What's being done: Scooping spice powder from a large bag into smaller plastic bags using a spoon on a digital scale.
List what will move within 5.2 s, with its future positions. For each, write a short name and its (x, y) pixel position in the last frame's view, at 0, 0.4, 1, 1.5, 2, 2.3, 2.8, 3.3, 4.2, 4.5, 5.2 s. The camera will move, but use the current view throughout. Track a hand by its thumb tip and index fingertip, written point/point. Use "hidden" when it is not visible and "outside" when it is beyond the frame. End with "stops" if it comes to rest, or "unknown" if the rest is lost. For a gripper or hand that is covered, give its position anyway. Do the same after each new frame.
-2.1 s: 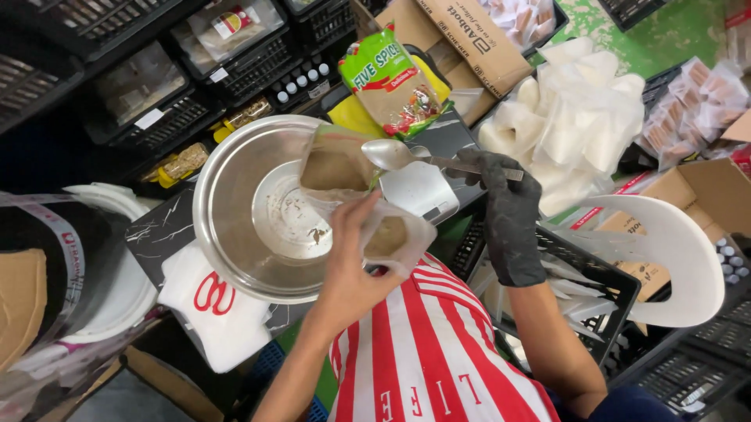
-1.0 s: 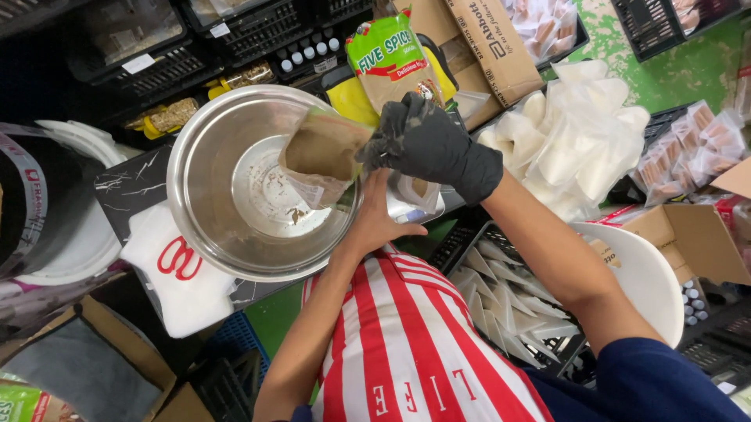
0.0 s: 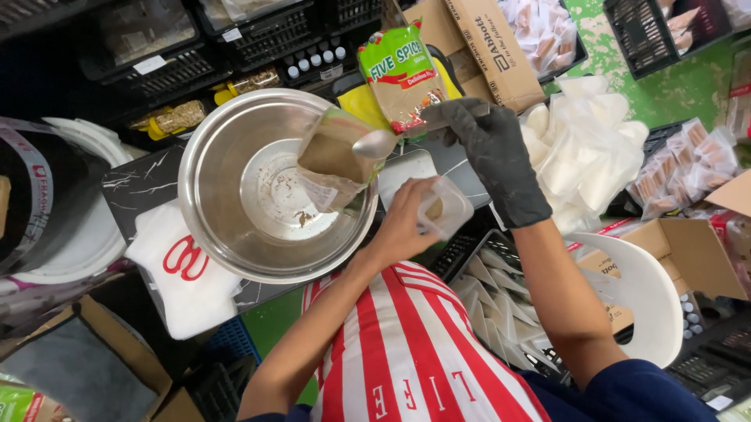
metal spoon: (418, 129) (365, 161) (345, 157) (374, 165) (340, 202) (315, 225) (336, 213) (467, 153) (486, 150) (482, 155) (470, 157)
small translucent pouch with spice powder: (439, 207) (318, 270) (244, 226) (255, 206) (267, 205) (277, 203) (266, 207) (397, 233) (433, 189) stops
left hand: (435, 233)/(437, 177) (340, 284)/(298, 223) (266, 239)/(218, 203) (278, 228)/(231, 176) (300, 228)/(243, 173) (303, 226)/(247, 172) (288, 227)/(244, 177) (395, 267)/(392, 181) (416, 223)/(419, 159) (401, 217)/(413, 162) (440, 214)/(437, 152)
right hand: (440, 101)/(433, 114) (364, 148)/(374, 148) (344, 139)/(348, 135) (406, 156)/(398, 153) (369, 190)/(366, 191) (320, 236)/(325, 235) (370, 217)/(373, 231) (547, 162)/(511, 152) (567, 147)/(529, 142) (562, 151)/(525, 147) (545, 155)/(509, 153)

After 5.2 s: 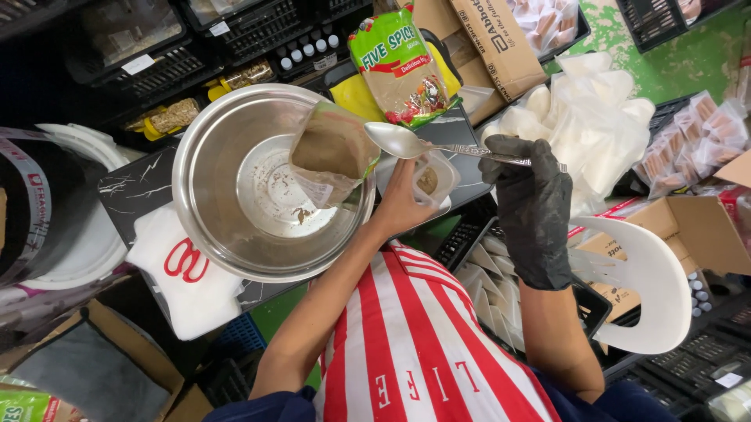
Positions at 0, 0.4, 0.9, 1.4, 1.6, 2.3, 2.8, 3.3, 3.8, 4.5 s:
metal spoon: (460, 150) (419, 145) (358, 159) (361, 156) (364, 154) (297, 236) (416, 162) (403, 150) (361, 156) (358, 158)
small translucent pouch with spice powder: (431, 181) (357, 244) (247, 252) (250, 232) (253, 231) (272, 204) (338, 230) (423, 188) (424, 195) (421, 195)
left hand: (435, 207)/(429, 143) (377, 267)/(346, 196) (270, 261)/(215, 215) (274, 243)/(220, 195) (276, 240)/(224, 191) (296, 214)/(224, 174) (366, 250)/(314, 185) (439, 216)/(411, 155) (413, 220)/(403, 163) (421, 218)/(399, 156)
right hand: (538, 145)/(500, 144) (453, 125)/(436, 132) (361, 137)/(374, 137) (384, 145)/(377, 146) (389, 144)/(380, 146) (314, 247)/(310, 246) (442, 161)/(438, 167) (411, 146)/(414, 144) (370, 162)/(367, 146) (370, 167)/(371, 147)

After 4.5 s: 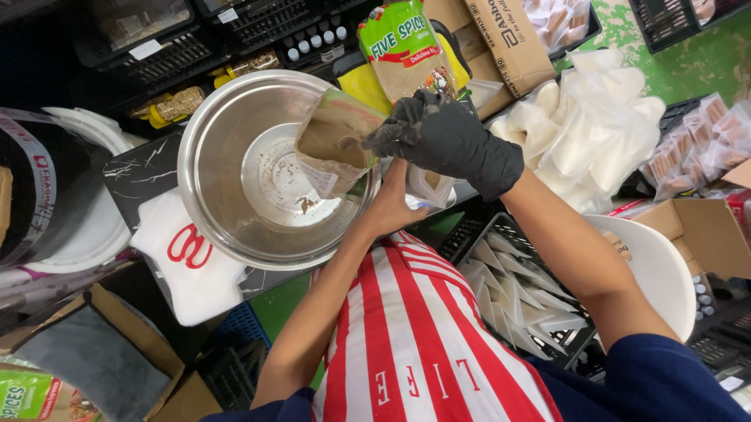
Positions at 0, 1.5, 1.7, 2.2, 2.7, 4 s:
metal spoon: (370, 143) (343, 127) (348, 133) (382, 140) (342, 211) (358, 142)
small translucent pouch with spice powder: (431, 184) (347, 247) (295, 235) (269, 200) (297, 171) hidden
left hand: (429, 208)/(410, 144) (374, 268)/(337, 197) (328, 240)/(270, 191) (298, 211)/(237, 161) (315, 191)/(257, 138) (432, 222)/(408, 158)
right hand: (381, 153)/(383, 132) (345, 124)/(351, 117) (341, 124)/(346, 117) (405, 133)/(400, 131) (354, 227)/(352, 222) (363, 144)/(367, 139)

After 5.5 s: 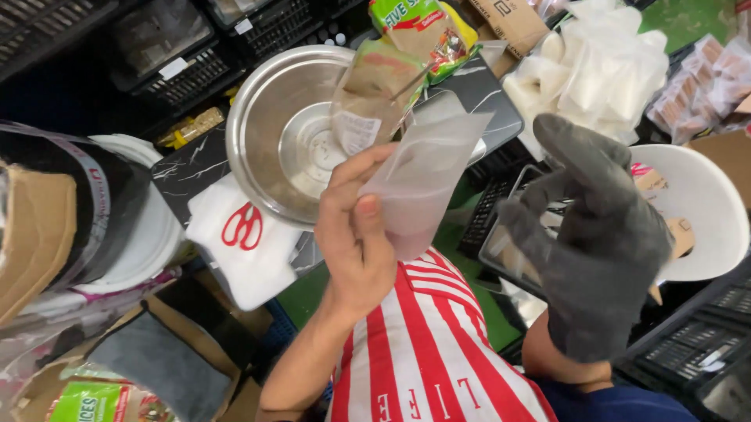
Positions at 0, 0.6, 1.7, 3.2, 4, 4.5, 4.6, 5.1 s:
small translucent pouch with spice powder: (420, 188) (322, 308) (458, 266) (618, 228) (570, 215) hidden hidden hidden
left hand: (368, 201)/(379, 187) (261, 324)/(288, 298) (400, 245)/(398, 241) (509, 226)/(509, 219) (478, 224)/(480, 221) (285, 247)/(264, 240) (286, 254)/(246, 239) (270, 257)/(268, 251)
right hand: (500, 199)/(554, 134) (362, 315)/(410, 262) (501, 265)/(516, 247) (609, 239)/(618, 239) (584, 220)/(582, 221) (564, 202)/(561, 208) (549, 203)/(547, 207) (487, 198)/(489, 202)

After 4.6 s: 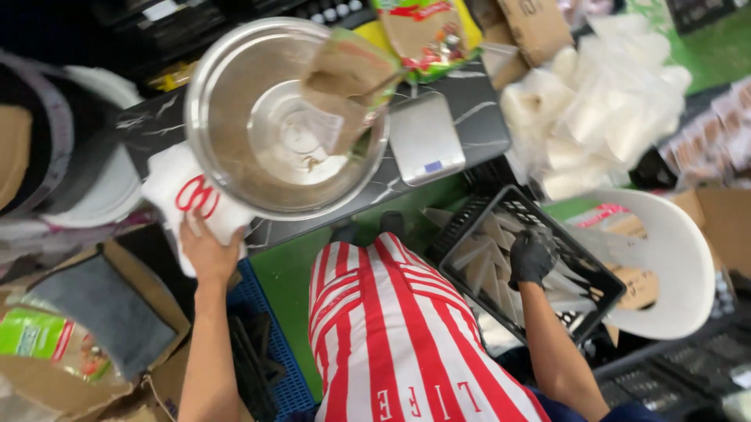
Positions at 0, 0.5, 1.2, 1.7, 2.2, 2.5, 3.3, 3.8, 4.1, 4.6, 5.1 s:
empty translucent plastic pouch: hidden (178, 193) (168, 203) (175, 208) (185, 203) (193, 208) (175, 197) (267, 195) (264, 178) (229, 168) (241, 133)
left hand: (239, 231)/(198, 210) (222, 231)/(220, 225) (200, 220)/(197, 224) (180, 216)/(177, 218) (200, 231)/(192, 231) (220, 246)/(213, 251) (52, 202)/(73, 212) (226, 191)/(230, 189) (257, 210)/(248, 228) (262, 208)/(251, 221) (257, 164)/(263, 179)
right hand: (524, 230)/(522, 233) (460, 213)/(462, 217) (418, 210)/(421, 214) (370, 221)/(377, 215) (354, 220)/(360, 210) (351, 228)/(356, 218) (231, 218)/(221, 179) (251, 178)/(264, 165) (244, 169)/(254, 125) (280, 210)/(295, 206) (287, 160)/(297, 145)

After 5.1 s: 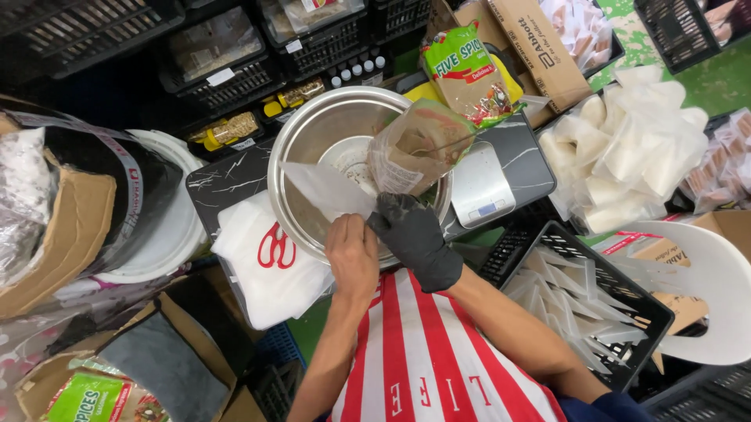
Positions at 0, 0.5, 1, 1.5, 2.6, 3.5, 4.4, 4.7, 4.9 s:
metal spoon: (447, 145) (447, 145) (447, 145) (447, 145) (447, 145) (447, 145) (430, 147) (434, 148) (437, 149)
empty translucent plastic pouch: (332, 193) (337, 132) (346, 134) (357, 170) (376, 287) (370, 219) (378, 208) (379, 215) (379, 216)
left hand: (357, 223)/(365, 237) (348, 205)/(344, 200) (395, 216)/(355, 171) (293, 180)/(276, 158) (368, 274)/(398, 232) (332, 181)/(364, 178) (341, 163)/(372, 173) (340, 174)/(373, 174) (339, 180)/(372, 177)
right hand: (373, 215)/(380, 200) (393, 178)/(399, 186) (379, 174)/(369, 174) (389, 188)/(392, 184) (393, 267)/(398, 262) (465, 132)/(475, 104) (433, 155)/(431, 150) (437, 152)/(433, 155) (442, 139)/(436, 150)

